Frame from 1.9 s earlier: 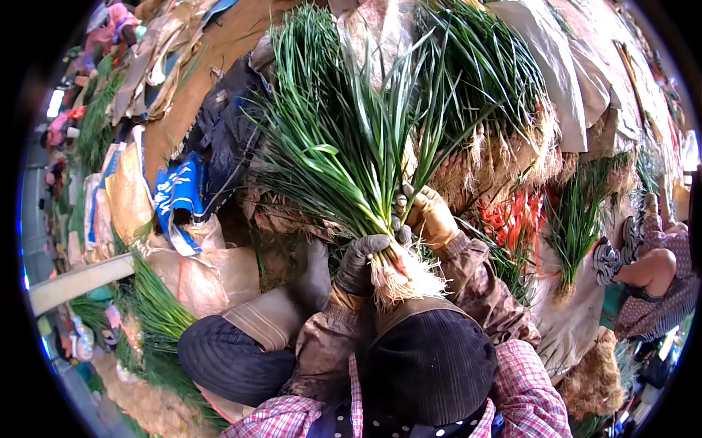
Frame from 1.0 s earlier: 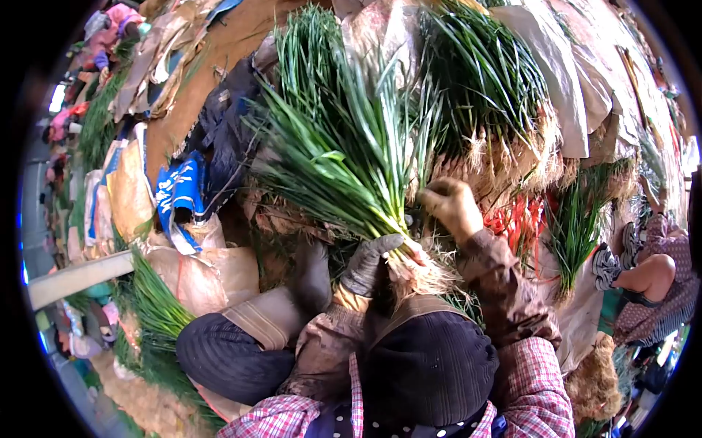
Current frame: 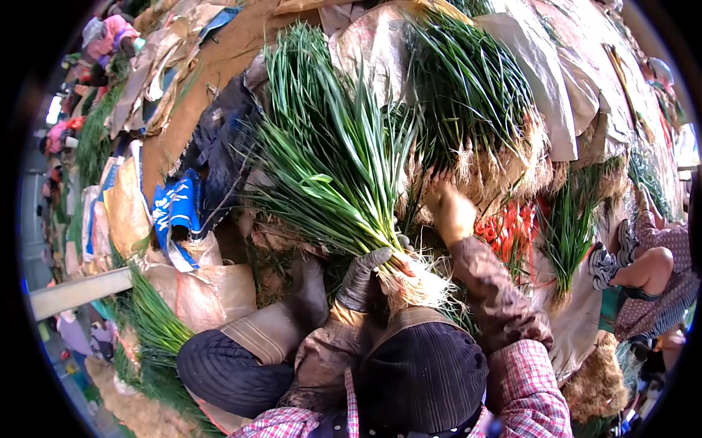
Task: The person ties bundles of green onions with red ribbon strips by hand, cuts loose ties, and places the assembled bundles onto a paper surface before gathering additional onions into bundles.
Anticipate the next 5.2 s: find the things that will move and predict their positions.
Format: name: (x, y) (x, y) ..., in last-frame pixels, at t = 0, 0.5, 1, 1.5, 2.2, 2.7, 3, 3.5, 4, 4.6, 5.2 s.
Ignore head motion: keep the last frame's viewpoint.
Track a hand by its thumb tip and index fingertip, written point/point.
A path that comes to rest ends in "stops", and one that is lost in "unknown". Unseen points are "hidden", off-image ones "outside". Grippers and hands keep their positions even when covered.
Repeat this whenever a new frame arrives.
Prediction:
bunch of green onions: (353, 203) (350, 203) (354, 204) (354, 204) (341, 202) (337, 199) (341, 212) (347, 208) stops
left hand: (391, 253)/(400, 234) (384, 257)/(393, 239) (390, 253)/(403, 262) (385, 260)/(395, 240) (371, 250)/(381, 224) (378, 249)/(391, 228) (379, 255)/(397, 249) (383, 251)/(386, 234) (380, 254)/(395, 235) (379, 252)/(393, 242) (378, 251)/(388, 239)
right hand: (429, 194)/(440, 189) (446, 158)/(456, 158) (400, 221)/(401, 219) (453, 177)/(455, 173) (447, 280)/(447, 278) (437, 137)/(444, 139) (395, 217)/(388, 221) (399, 210)/(392, 208) (425, 185)/(432, 168) (404, 227)/(410, 220) (404, 215)/(397, 218)

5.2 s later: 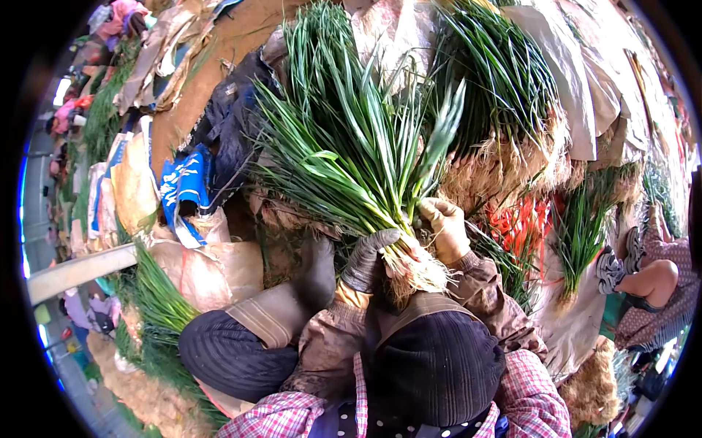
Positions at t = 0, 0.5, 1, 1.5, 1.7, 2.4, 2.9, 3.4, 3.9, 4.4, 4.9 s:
bunch of green onions: (367, 188) (368, 187) (377, 188) (375, 187) (374, 187) (370, 182) (357, 180) (354, 189) stops
left hand: (395, 235)/(406, 223) (397, 235)/(401, 225) (401, 239)/(406, 232) (391, 241)/(408, 230) (391, 240)/(409, 226) (381, 244)/(402, 238) (367, 236)/(385, 243) (383, 235)/(400, 220) (377, 236)/(399, 232) (362, 245)/(380, 223) (391, 235)/(403, 224)
right hand: (423, 200)/(416, 202) (417, 199)/(415, 204) (426, 216)/(430, 212) (427, 196)/(414, 188) (420, 203)/(409, 196) (429, 243)/(432, 235) (488, 168)/(493, 171) (430, 227)/(426, 212) (438, 197)/(433, 200) (411, 213)/(400, 213) (419, 186)/(423, 185)

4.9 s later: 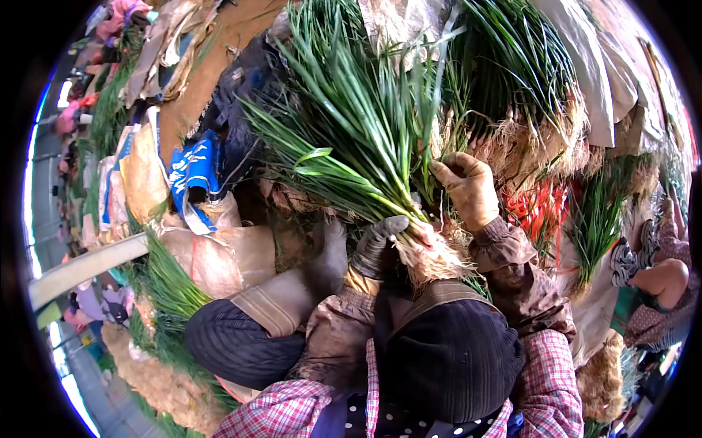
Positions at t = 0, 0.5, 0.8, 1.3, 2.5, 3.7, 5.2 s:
bunch of green onions: (364, 170) (359, 169) (364, 167) (366, 164) (377, 169) (381, 171) (149, 383)
left hand: (404, 219)/(418, 207) (388, 219)/(409, 203) (393, 219)/(407, 204) (379, 224)/(398, 236) (417, 220)/(428, 208) (410, 226)/(430, 215) (186, 413)/(193, 413)
right hand: (434, 167)/(438, 166) (474, 222)/(473, 214) (429, 161)/(412, 175) (421, 213)/(419, 209) (434, 173)/(431, 173) (444, 220)/(447, 210) (327, 333)/(323, 302)

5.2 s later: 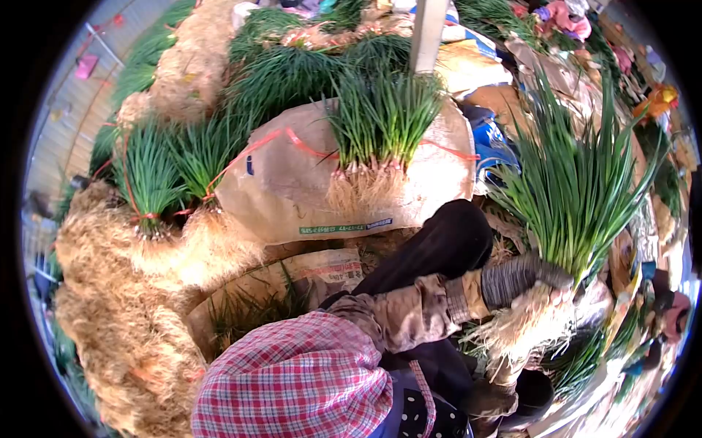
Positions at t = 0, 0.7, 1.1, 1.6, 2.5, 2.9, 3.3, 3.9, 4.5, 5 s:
bunch of green onions: (568, 224) (386, 120) (389, 129) (380, 125) (373, 124) (366, 122) (368, 125) (367, 121) (373, 128) (373, 128)
red ribbon strip: (441, 147) (441, 147) (441, 147) (441, 147) (441, 147) (441, 147) (441, 147) (441, 147) (431, 150) (429, 155)
left hand: (565, 282)/(563, 291) (375, 149)/(380, 154) (364, 152)/(364, 152) (383, 165)/(359, 127) (380, 170)/(353, 134) (359, 163)/(327, 141) (358, 156)/(353, 151) (381, 162)/(358, 145) (322, 147)/(321, 151) (315, 164)/(318, 166)
right hand: (526, 341)/(525, 328) (497, 348)/(491, 343) (509, 349)/(512, 338) (495, 206)/(500, 187) (440, 183)/(448, 189) (423, 187)/(433, 173) (393, 156)/(395, 165) (378, 183)/(379, 173) (454, 145)/(448, 151) (459, 155)/(458, 157)

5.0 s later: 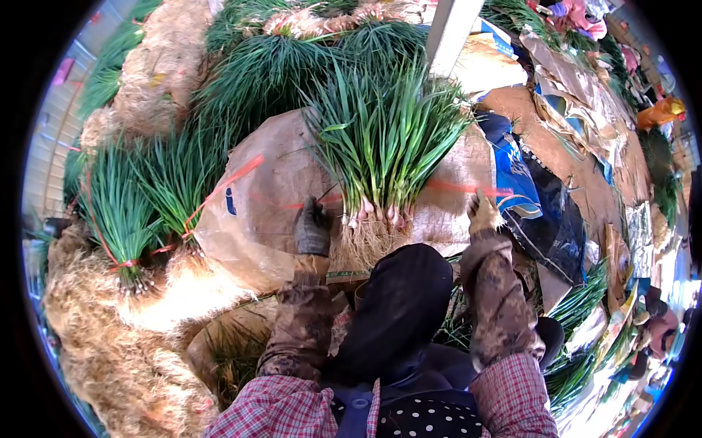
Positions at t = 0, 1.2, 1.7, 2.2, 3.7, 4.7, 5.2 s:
bunch of green onions: (382, 164) (384, 146) (391, 141) (403, 141) (383, 143) stops
red ribbon strip: (444, 186) (393, 169) (400, 177) (397, 183) (391, 188) (375, 175) (379, 183)
left hand: (310, 201)/(313, 203) (403, 186)/(407, 178) (412, 183)/(412, 186) (388, 170)/(389, 175) (396, 201)/(392, 191) (385, 195)/(376, 170) (385, 189)/(376, 168)
right hand: (480, 189)/(478, 192) (388, 184)/(392, 177) (429, 180)/(430, 182) (367, 234)/(379, 226) (395, 178)/(397, 178) (389, 190)/(392, 195) (395, 183)/(402, 186)

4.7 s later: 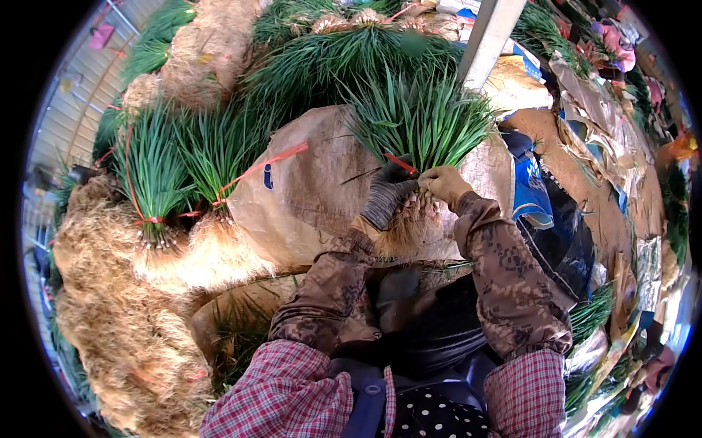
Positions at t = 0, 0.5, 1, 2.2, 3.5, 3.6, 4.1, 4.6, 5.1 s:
red ribbon strip: (407, 168) (410, 175) (415, 168) (412, 189) (407, 185) (404, 186) (408, 187) (418, 179) (414, 180)
left hand: (416, 183)/(410, 161) (415, 180)/(409, 160) (412, 177)/(415, 165) (403, 181)/(406, 176) (406, 172)/(406, 169) (403, 171)/(403, 169) (401, 174)/(401, 169) (405, 162)/(406, 158) (392, 159)/(390, 161)
right hand: (419, 181)/(420, 186) (425, 174)/(431, 179) (423, 182)/(414, 158) (417, 179)/(414, 165) (417, 177)/(413, 166) (422, 174)/(417, 165) (408, 193)/(407, 197) (431, 185)/(431, 190) (435, 186)/(433, 192)

